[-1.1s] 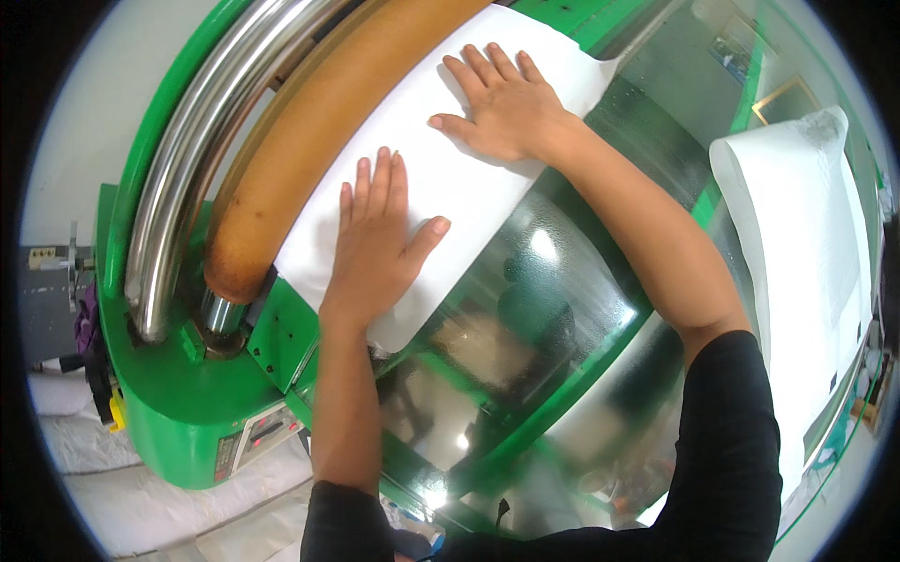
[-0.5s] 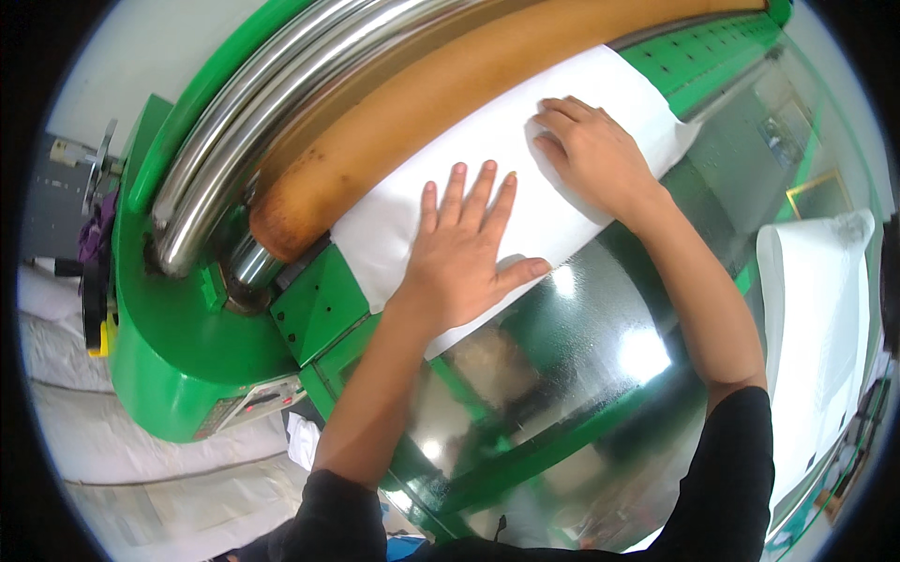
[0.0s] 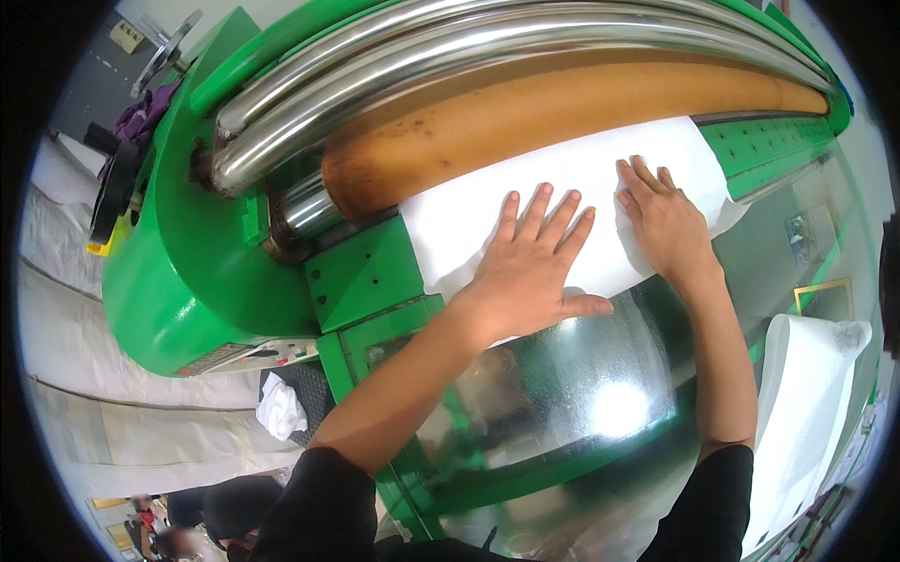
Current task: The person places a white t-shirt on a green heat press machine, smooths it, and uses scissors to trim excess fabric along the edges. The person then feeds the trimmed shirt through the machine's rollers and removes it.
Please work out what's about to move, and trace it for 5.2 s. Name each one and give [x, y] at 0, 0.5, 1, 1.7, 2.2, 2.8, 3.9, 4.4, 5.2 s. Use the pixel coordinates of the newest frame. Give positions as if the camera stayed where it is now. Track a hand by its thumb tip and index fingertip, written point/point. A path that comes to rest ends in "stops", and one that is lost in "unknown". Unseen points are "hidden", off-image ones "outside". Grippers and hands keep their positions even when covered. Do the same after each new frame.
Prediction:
white transfer paper with fabric panel: [562, 211] [567, 206] [565, 204] [579, 200] [574, 192] [573, 193] [567, 188] [568, 189] [562, 177]
right hand: [627, 197]/[630, 167] [629, 193]/[642, 171] [626, 190]/[639, 168] [622, 189]/[615, 164] [625, 197]/[607, 170] [592, 215]/[604, 168] [593, 225]/[616, 168] [589, 226]/[617, 168] [583, 225]/[617, 165]

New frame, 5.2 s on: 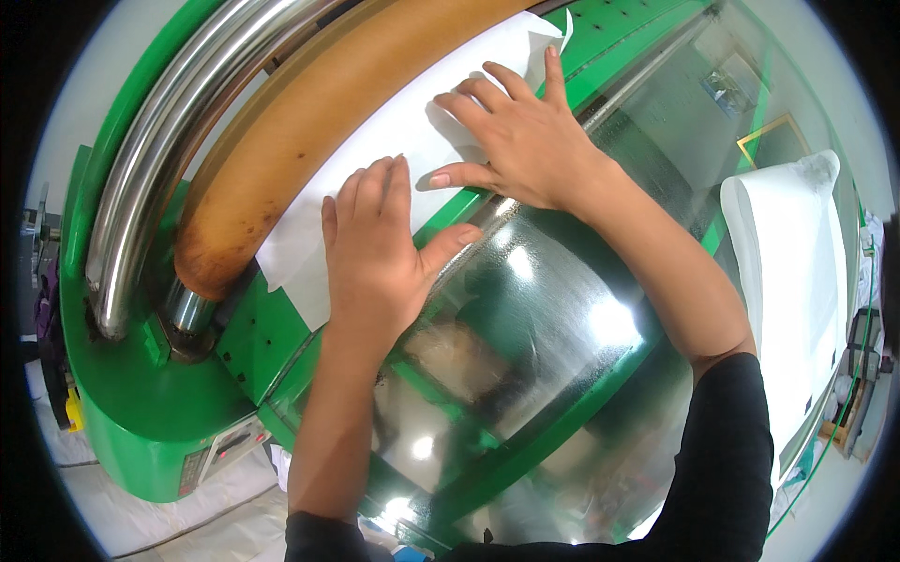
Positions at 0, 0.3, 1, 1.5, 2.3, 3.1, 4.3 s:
white transfer paper with fabric panel: [401, 145] [392, 145] [376, 167] [371, 159] [418, 100] [388, 145] [388, 145]
left hand: [470, 237]/[402, 162] [474, 234]/[403, 161] [505, 206]/[420, 150] [496, 222]/[427, 157] [497, 254]/[461, 186] [510, 547]/[498, 517] [393, 507]/[391, 495]
right hand: [436, 186]/[454, 102] [441, 185]/[454, 103] [482, 144]/[470, 72] [469, 158]/[466, 83] [735, 372]/[721, 347] unknown

